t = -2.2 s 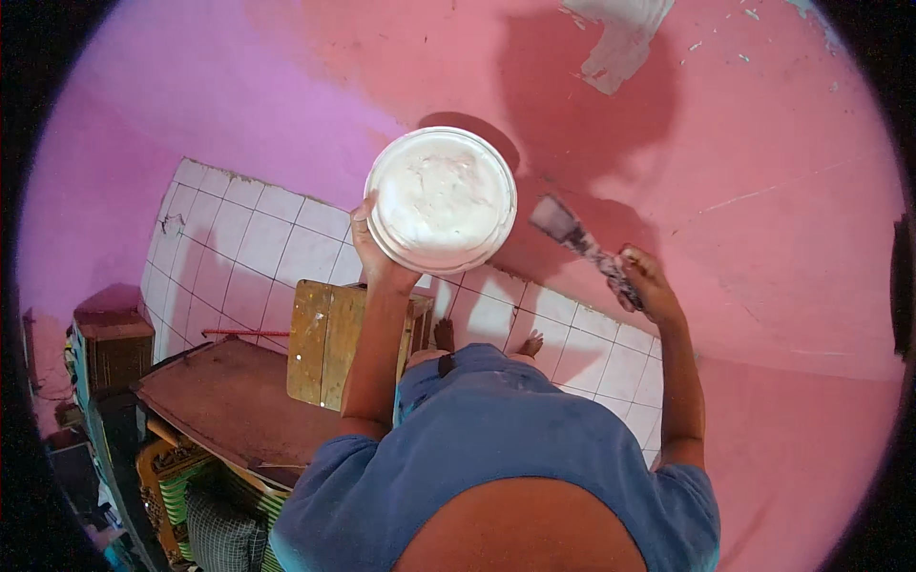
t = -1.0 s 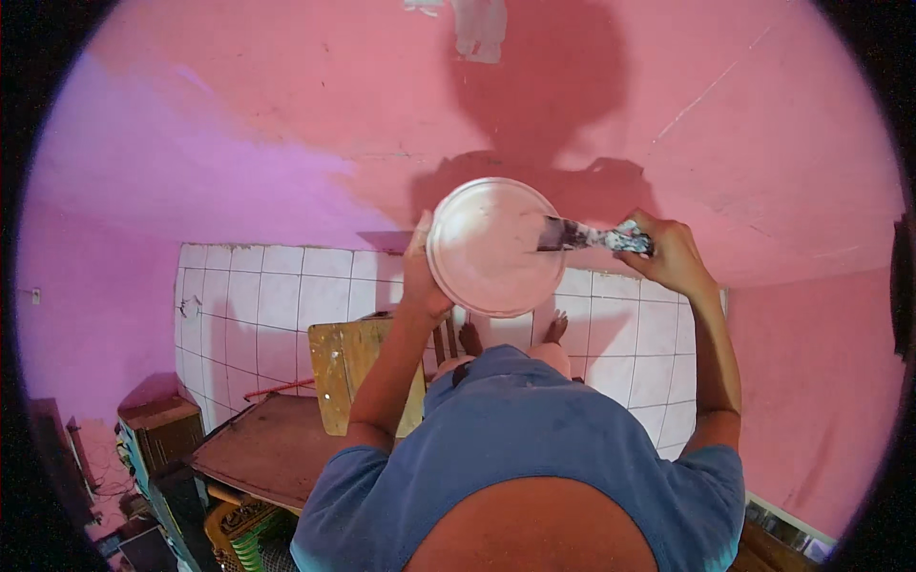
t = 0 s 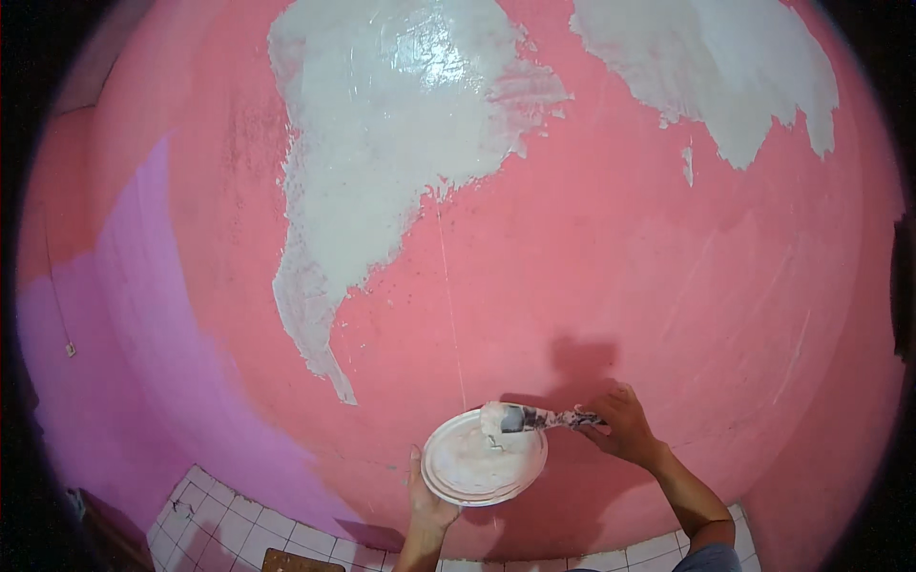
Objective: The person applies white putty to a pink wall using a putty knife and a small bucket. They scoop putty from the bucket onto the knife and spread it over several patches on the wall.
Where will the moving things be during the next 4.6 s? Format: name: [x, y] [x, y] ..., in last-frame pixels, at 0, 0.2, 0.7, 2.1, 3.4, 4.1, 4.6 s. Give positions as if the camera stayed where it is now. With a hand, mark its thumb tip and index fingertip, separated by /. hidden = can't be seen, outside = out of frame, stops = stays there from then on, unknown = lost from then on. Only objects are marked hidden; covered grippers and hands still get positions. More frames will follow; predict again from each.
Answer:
round white plastic bucket lid: [484, 458] [494, 448] [510, 394] [533, 308] [514, 356] [501, 375] [500, 374]
metal putty knife: [548, 419] [557, 411] [571, 335] outside outside [526, 4] outside
left hand: [411, 450]/[455, 436] [414, 442]/[464, 428] [421, 388]/[481, 371] [440, 291]/[507, 276] [440, 321]/[491, 322] [432, 337]/[484, 340] [432, 336]/[484, 337]
right hand: [581, 428]/[582, 411] [590, 419]/[594, 401] [614, 345]/[620, 321] outside outside [543, 26]/[550, 16] outside

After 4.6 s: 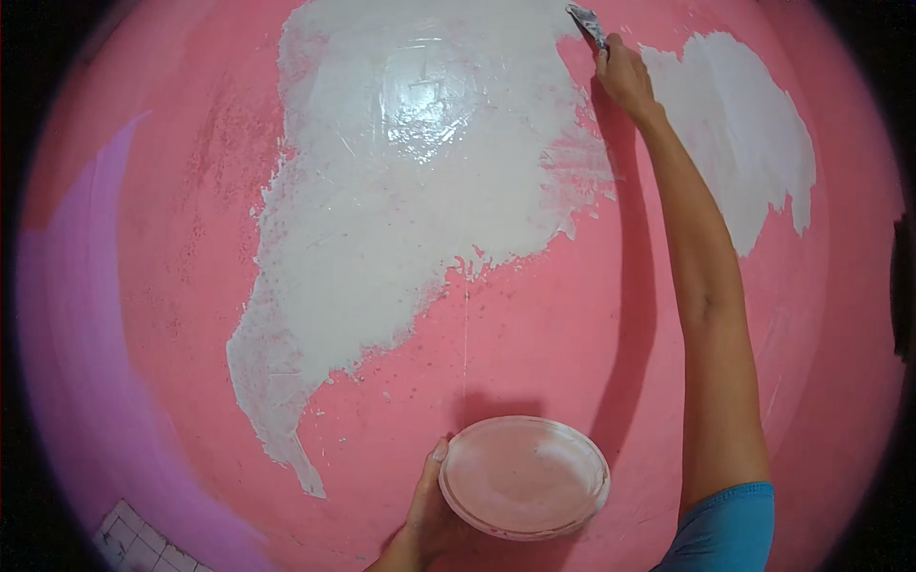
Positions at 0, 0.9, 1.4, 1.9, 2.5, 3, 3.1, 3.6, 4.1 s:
round white plastic bucket lid: [524, 478] [536, 493] [532, 495] [540, 486] [551, 476] [532, 488] [535, 487] [528, 493] [518, 518]
metal putty knife: [593, 29] [589, 108] [572, 89] [594, 15] [591, 15] [583, 87] [606, 56] [615, 94] [610, 140]
left hand: [441, 439]/[496, 436] [457, 452]/[514, 452] [455, 457]/[511, 453] unknown
right hand: [602, 53]/[609, 46] [600, 141]/[607, 135] [588, 115]/[595, 108] [603, 36]/[612, 30] [602, 39]/[608, 34] [599, 127]/[609, 118] [613, 96]/[622, 89] [626, 136]/[634, 124] [623, 169]/[632, 159]

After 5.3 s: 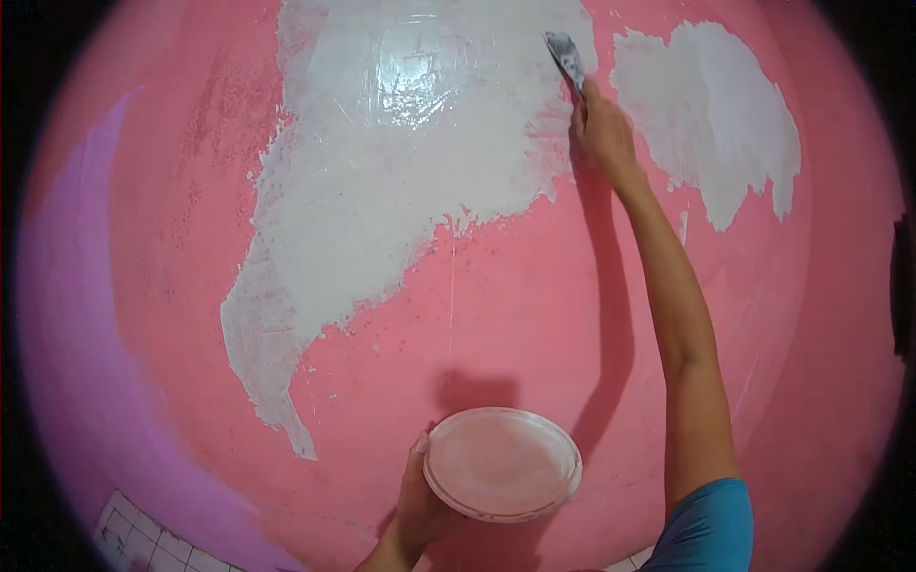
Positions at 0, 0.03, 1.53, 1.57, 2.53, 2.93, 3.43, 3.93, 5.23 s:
round white plastic bucket lid: [502, 465] [502, 467] [484, 511] [485, 509] [512, 360] [535, 285] [532, 277] [524, 325] [515, 374]
metal putty knife: [572, 67] [574, 78] [550, 512] [552, 511] [584, 292] [606, 153] [587, 38] [591, 41] [574, 31]
left hand: [425, 434]/[482, 426] [425, 434]/[482, 426] [418, 488]/[456, 481] [419, 489]/[456, 481] [415, 330]/[489, 324] [430, 253]/[511, 249] [427, 239]/[505, 236] [421, 283]/[491, 280] [426, 322]/[484, 330]
right hand: [583, 94]/[592, 89] [585, 110]/[593, 104] [576, 509]/[576, 504] [577, 511]/[576, 503] [623, 306]/[615, 286] [636, 182]/[639, 161] [595, 61]/[600, 54] [602, 70]/[607, 64] [588, 55]/[595, 53]

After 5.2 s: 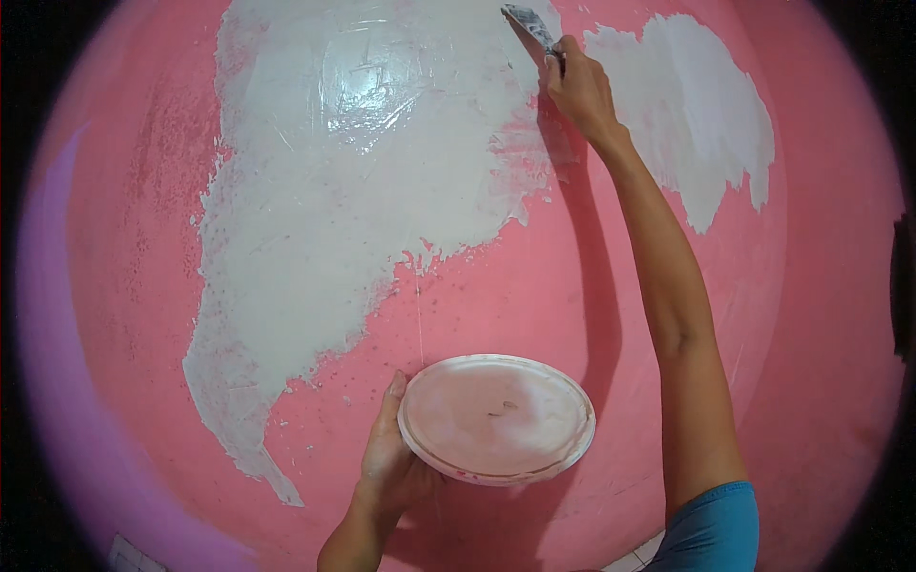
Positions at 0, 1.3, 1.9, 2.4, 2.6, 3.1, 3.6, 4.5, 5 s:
round white plastic bucket lid: [497, 419] [494, 433] [487, 434] [475, 424] [475, 421] [486, 442] [489, 444] [489, 452] [484, 460]
metal putty knife: [538, 33] [525, 52] [557, 69] [575, 20] outside [562, 67] [558, 20] [547, 24] [556, 155]
left hand: [395, 375]/[458, 374] [394, 391]/[459, 388] [390, 394]/[449, 394] [378, 390]/[436, 385] [378, 387]/[437, 384] [392, 403]/[447, 403] [395, 408]/[456, 406] [397, 414]/[453, 408] [395, 421]/[454, 414]
right hand: [554, 59]/[561, 56] [539, 91]/[549, 85] [569, 104]/[578, 97] [588, 55]/[601, 51] [568, 19]/[581, 15] [571, 102]/[582, 93] [569, 55]/[583, 47] [550, 55]/[566, 44] [567, 191]/[576, 176]

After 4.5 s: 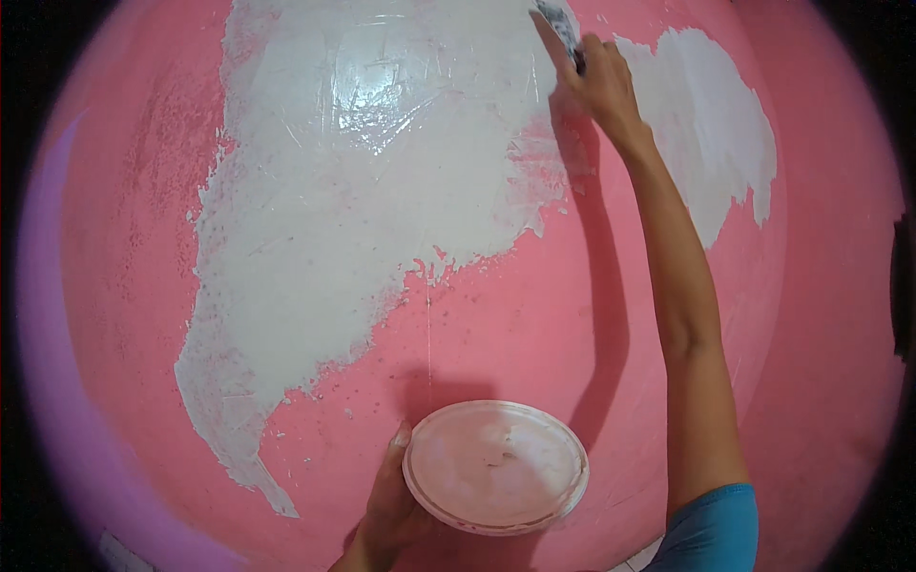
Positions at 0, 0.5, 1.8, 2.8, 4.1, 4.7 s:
round white plastic bucket lid: [495, 468] [490, 475] [478, 474] [485, 478] [464, 502] [457, 532]
metal putty knife: [564, 33] [569, 166] [569, 74] [559, 1] [533, 38] [553, 167]
left hand: [400, 429]/[457, 422] [398, 435]/[458, 429] [382, 435]/[445, 429] [385, 434]/[454, 426] [374, 464]/[430, 457] [375, 490]/[429, 490]
right hand: [565, 64]/[581, 53] [578, 203]/[588, 188] [575, 96]/[586, 84] [564, 24]/[567, 10] [538, 69]/[541, 55] [557, 212]/[562, 178]

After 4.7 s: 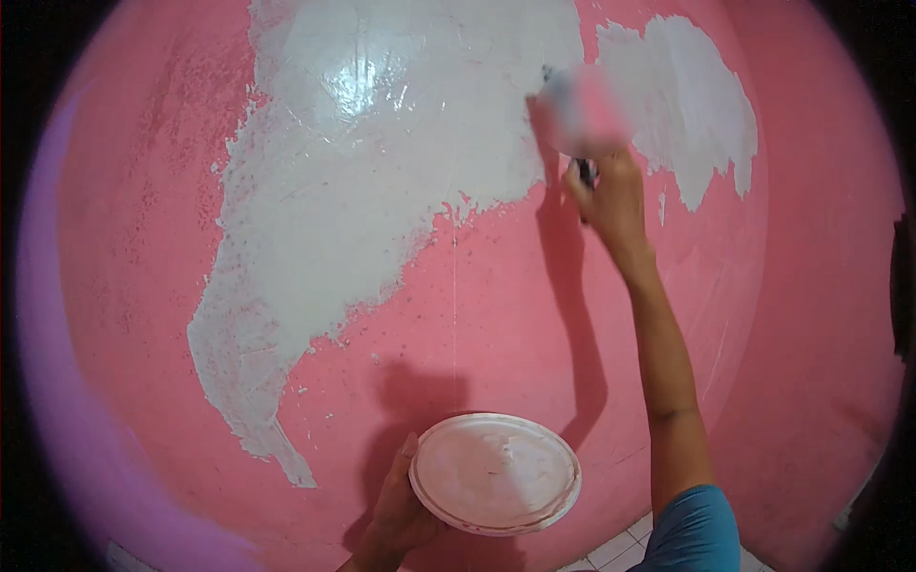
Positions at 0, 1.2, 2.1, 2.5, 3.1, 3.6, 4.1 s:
round white plastic bucket lid: [495, 473] [470, 485] [468, 502] [473, 501] [474, 499] [471, 499] [463, 506]
metal putty knife: [570, 126] [536, 79] [545, 213] [543, 84] [530, 98] [548, 177] [550, 328]
left hand: [410, 435]/[464, 431] [379, 453]/[437, 446] [374, 477]/[434, 461] [376, 472]/[438, 460] [382, 472]/[438, 457] [378, 476]/[439, 461] [378, 496]/[429, 469]
right hand: [574, 165]/[577, 135] [536, 116]/[537, 95] [553, 253]/[552, 219] [548, 132]/[548, 102] [534, 146]/[532, 114] [556, 233]/[556, 200] [571, 368]/[572, 340]

